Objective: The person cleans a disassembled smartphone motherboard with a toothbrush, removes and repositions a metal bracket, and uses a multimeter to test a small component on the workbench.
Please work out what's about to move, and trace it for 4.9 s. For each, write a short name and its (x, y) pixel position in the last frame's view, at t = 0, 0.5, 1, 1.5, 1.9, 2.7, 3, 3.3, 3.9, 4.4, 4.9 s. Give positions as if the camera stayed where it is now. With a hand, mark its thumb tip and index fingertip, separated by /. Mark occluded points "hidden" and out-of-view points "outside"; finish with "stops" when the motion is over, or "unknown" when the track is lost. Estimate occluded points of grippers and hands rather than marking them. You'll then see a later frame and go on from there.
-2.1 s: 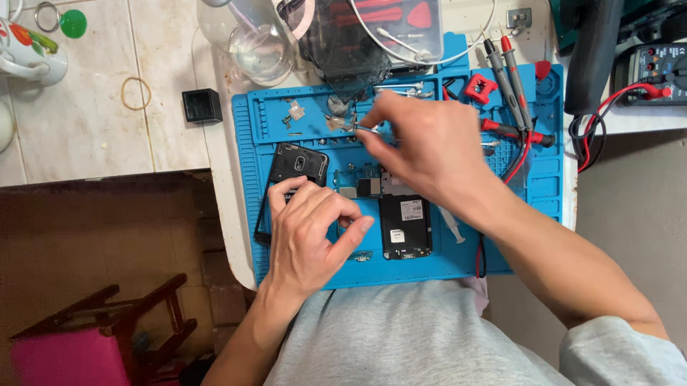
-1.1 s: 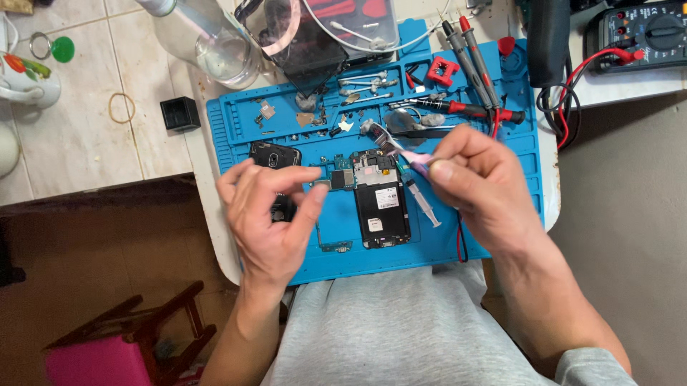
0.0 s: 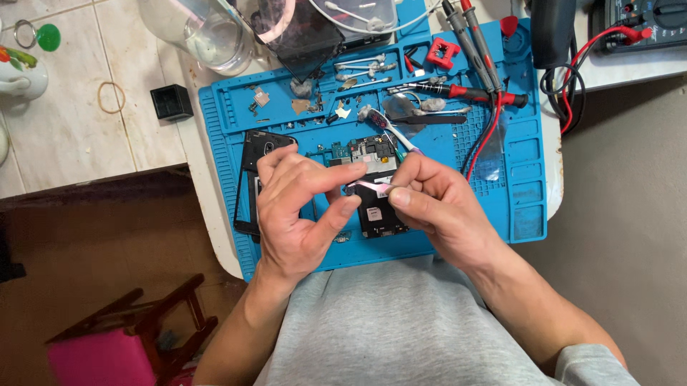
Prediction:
silver metal tweezers: (384, 190) (412, 181) (409, 178) hidden hidden (415, 183) stops
small black phone component with connector: (350, 190) (360, 179) (370, 168) (419, 179) (424, 171) (434, 156) stops
red-tipped gray multimeter probe: (481, 45) (481, 45) (481, 45) (481, 45) (481, 45) (481, 45) (481, 45) (481, 45) (494, 63) (413, 157) (432, 153)
black-tipped gray multimeter probe: (468, 47) (468, 47) (468, 47) (468, 47) (468, 47) (468, 47) (468, 47) (468, 47) (486, 65) (404, 165) (380, 195)
left hand: (356, 196)/(360, 173) (339, 186)/(332, 173) (382, 166)/(382, 155) (434, 172)/(442, 168) (431, 172)/(437, 154) (378, 157)/(378, 152) (383, 167)/(386, 164) (401, 169)/(401, 169) (416, 178)/(416, 175) (411, 163)/(429, 160) (387, 185)/(399, 204)
right hand: (394, 194)/(396, 197) (407, 186)/(415, 182) (420, 178)/(426, 165) (435, 185)/(446, 182) (453, 168)/(457, 175) (454, 154)/(468, 149) (513, 103)/(523, 85) (493, 87)/(513, 79) (502, 93)/(525, 102) (459, 193)/(469, 192) (476, 176)/(484, 179)

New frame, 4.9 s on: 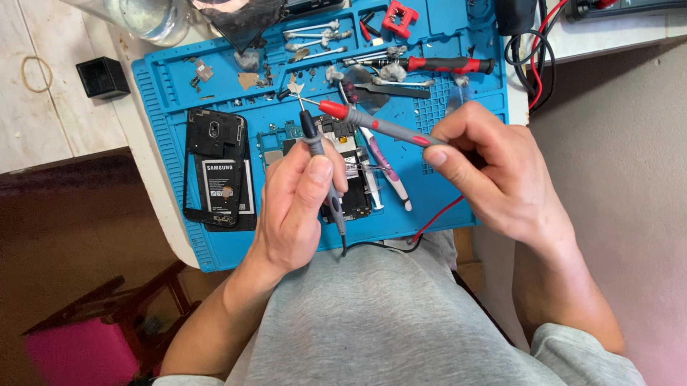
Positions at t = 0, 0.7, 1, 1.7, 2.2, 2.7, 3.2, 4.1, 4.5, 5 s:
red-tipped gray multimeter probe: (386, 128) (541, 56) (549, 63) (525, 90) (501, 106) (490, 118) (485, 119) stops
black-tipped gray multimeter probe: (324, 175) (354, 161) (356, 161) (356, 166) (359, 158) (359, 159) (362, 157) stops
left hand: (321, 164)/(344, 185) (343, 157)/(345, 146) (353, 168)/(360, 152) (369, 171)/(374, 165) (370, 166)/(371, 160) (372, 169)/(373, 160) stops
right hand: (431, 152)/(440, 155) (549, 99)/(584, 101) (499, 155)/(556, 59) (538, 142)/(547, 85) (494, 128)/(515, 101) (469, 126)/(467, 121) (462, 125)/(463, 122) stops

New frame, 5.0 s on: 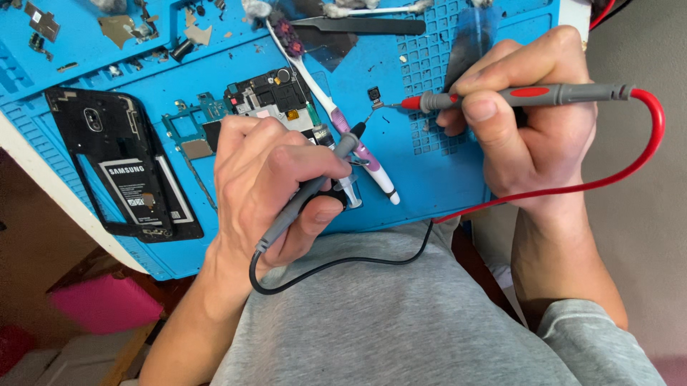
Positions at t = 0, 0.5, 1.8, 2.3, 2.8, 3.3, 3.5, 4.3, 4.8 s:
right hand: (475, 91)/(482, 84) (475, 90)/(484, 85) (474, 90)/(482, 87) (477, 96)/(483, 85) (479, 92)/(486, 84) (481, 101)/(481, 85) (487, 98)/(488, 83) (480, 94)/(479, 88) (479, 95)/(471, 93)

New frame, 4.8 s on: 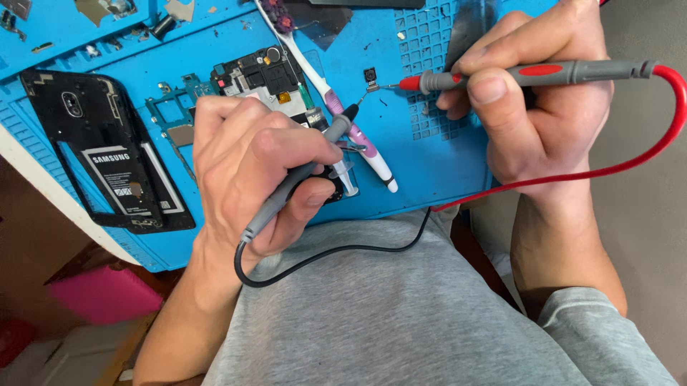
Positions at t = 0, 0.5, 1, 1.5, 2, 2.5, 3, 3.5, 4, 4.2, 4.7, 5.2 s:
right hand: (483, 71)/(474, 70) (486, 70)/(482, 64) (476, 74)/(474, 68) (469, 71)/(465, 72) (476, 73)/(472, 66) (477, 71)/(471, 68) (478, 71)/(482, 66) (480, 74)/(480, 63) (478, 74)/(475, 68) (477, 73)/(478, 70) (480, 74)/(484, 68) (475, 70)/(479, 71)

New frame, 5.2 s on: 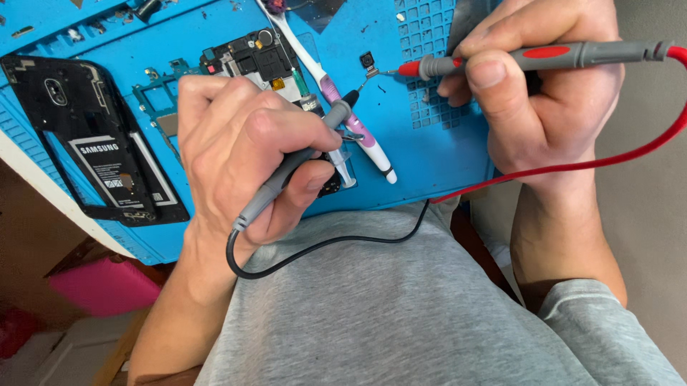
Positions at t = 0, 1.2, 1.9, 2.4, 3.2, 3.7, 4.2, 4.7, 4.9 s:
small black phone component with connector: (367, 63) (367, 63) (367, 63) (367, 63) (367, 63) (367, 63) (367, 63) (367, 63) (349, 78)
red-tipped gray multimeter probe: (536, 57) (665, 49) (219, 90) outside outside outside outside stops
black-tipped gray multimeter probe: (295, 161) (164, 171) (220, 124) (275, 15) outside outside outside stops
left hand: (315, 172)/(329, 134) (247, 173)/(194, 241) (240, 190)/(216, 131) (317, 108)/(233, 122) (254, 241)/(244, 186) (125, 228)/(120, 197) (114, 213)/(123, 193) (84, 218)/(117, 204) (25, 214)/(75, 202)
right hand: (481, 50)/(484, 52) (638, 5)/outside (294, 170)/(237, 85) (376, 125)/(398, 136) outside/(478, 33) outside/(543, 6) (359, 116)/(399, 104) (389, 64)/(404, 27) (370, 72)/(378, 45)

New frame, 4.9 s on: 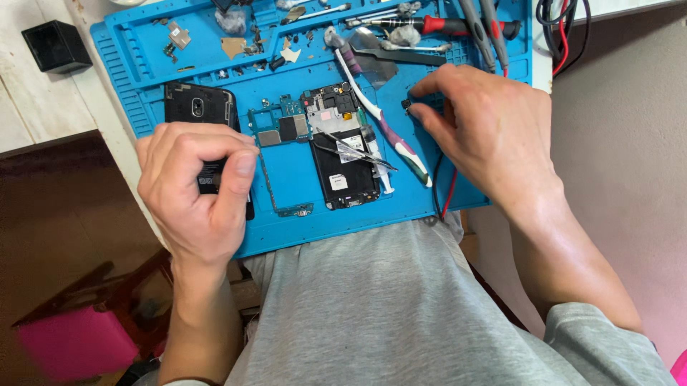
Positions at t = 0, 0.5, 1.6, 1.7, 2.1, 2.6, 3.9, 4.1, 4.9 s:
black tweezers: (406, 57) (406, 57) (404, 58) (407, 60) (423, 72) (424, 76) (437, 89) (450, 73) (491, 53)
cotton swab with dirty wad: (419, 48) (419, 48) hidden hidden hidden hidden (441, 100) (445, 107) (453, 87)
dark translucent plastic film piece: (374, 60) (374, 60) (375, 61) (378, 63) (398, 63) (377, 38) (388, 30) stops
left hand: (244, 147)/(246, 156) (263, 154)/(267, 166) (275, 161)/(273, 168) (274, 161)/(273, 168) (291, 158)/(289, 164) (405, 86)/(396, 37) (433, 87)/(424, 79) (430, 79)/(423, 66) (430, 113)/(416, 113)
right hand: (416, 107)/(420, 92) (419, 97)/(411, 92) (405, 63)/(424, 43) (407, 60)/(428, 49) (437, 87)/(444, 76) (443, 97)/(448, 86) (445, 103)/(433, 113) (444, 94)/(432, 94) (485, 77)/(465, 63)

